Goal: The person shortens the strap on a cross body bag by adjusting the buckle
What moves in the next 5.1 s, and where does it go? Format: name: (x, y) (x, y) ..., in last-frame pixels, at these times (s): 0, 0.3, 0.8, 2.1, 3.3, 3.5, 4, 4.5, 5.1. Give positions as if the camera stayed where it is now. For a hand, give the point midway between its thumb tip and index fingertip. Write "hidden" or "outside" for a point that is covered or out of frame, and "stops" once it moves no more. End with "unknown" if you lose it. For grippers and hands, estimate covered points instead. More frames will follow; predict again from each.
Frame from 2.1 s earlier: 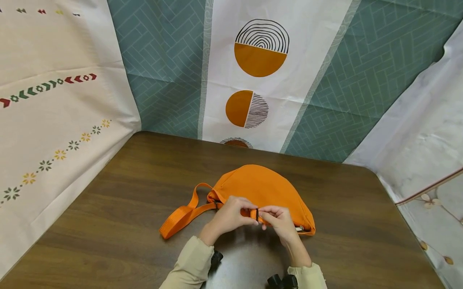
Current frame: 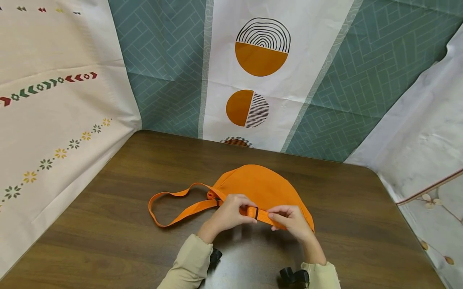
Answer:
right hand: (266, 216) (262, 216) (267, 217) (268, 221) (258, 222) (257, 224) (256, 224) (258, 224) (262, 222)

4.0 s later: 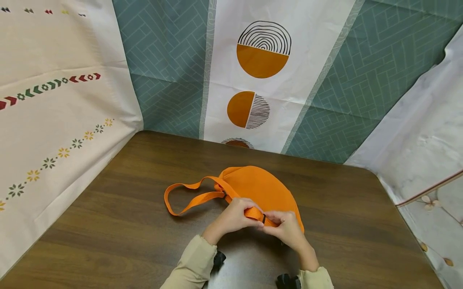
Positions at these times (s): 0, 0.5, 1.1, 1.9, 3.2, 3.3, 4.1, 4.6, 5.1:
left hand: (262, 221) (256, 215) (249, 212) (242, 209) (241, 200) (246, 203) (254, 214) (244, 209) (239, 206)
right hand: (257, 224) (259, 223) (263, 221) stops

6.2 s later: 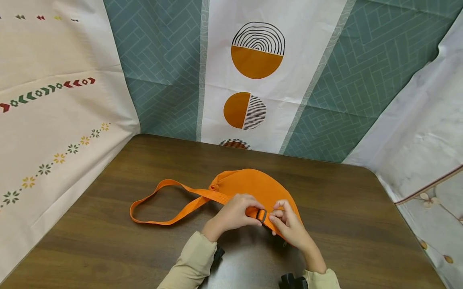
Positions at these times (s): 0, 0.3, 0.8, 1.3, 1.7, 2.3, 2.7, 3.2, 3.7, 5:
right hand: (270, 215) (268, 220) (269, 219) (267, 219) (272, 220) (268, 220) (273, 221) (274, 223) (271, 222) (270, 219)

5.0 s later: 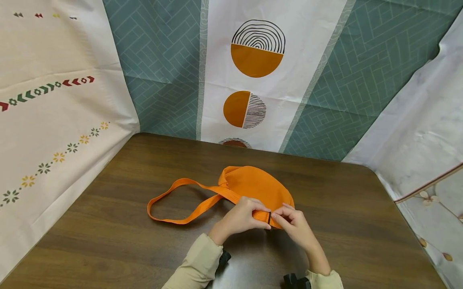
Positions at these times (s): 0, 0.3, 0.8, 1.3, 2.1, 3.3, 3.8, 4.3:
left hand: (270, 221) (267, 217) (267, 217) (268, 219) (266, 217) (265, 212) (263, 217) (256, 208)

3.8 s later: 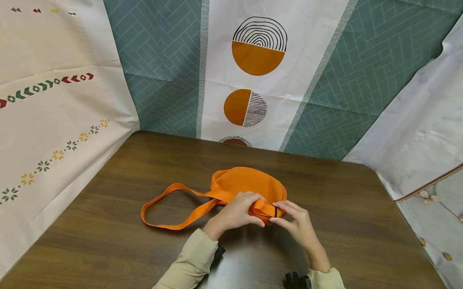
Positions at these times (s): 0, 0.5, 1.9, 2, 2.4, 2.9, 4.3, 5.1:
orange cross body bag: (249, 189) (247, 191) (246, 193) (246, 192) (247, 193) (248, 193) (248, 199) (253, 193)
left hand: (263, 216) (256, 208) (237, 204) (234, 203) (216, 199) (212, 199) (218, 215) (202, 218)
right hand: (270, 214) (271, 213) (273, 215) (274, 215) (276, 216) (277, 216) (279, 236) (303, 236)

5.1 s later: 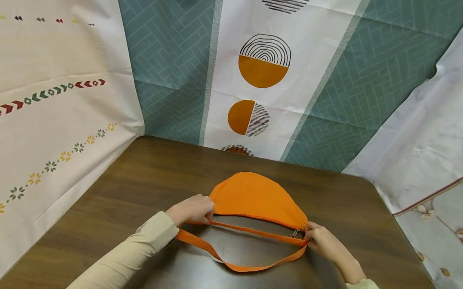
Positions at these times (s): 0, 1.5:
left hand: (204, 223) (192, 201)
right hand: (304, 245) (318, 232)

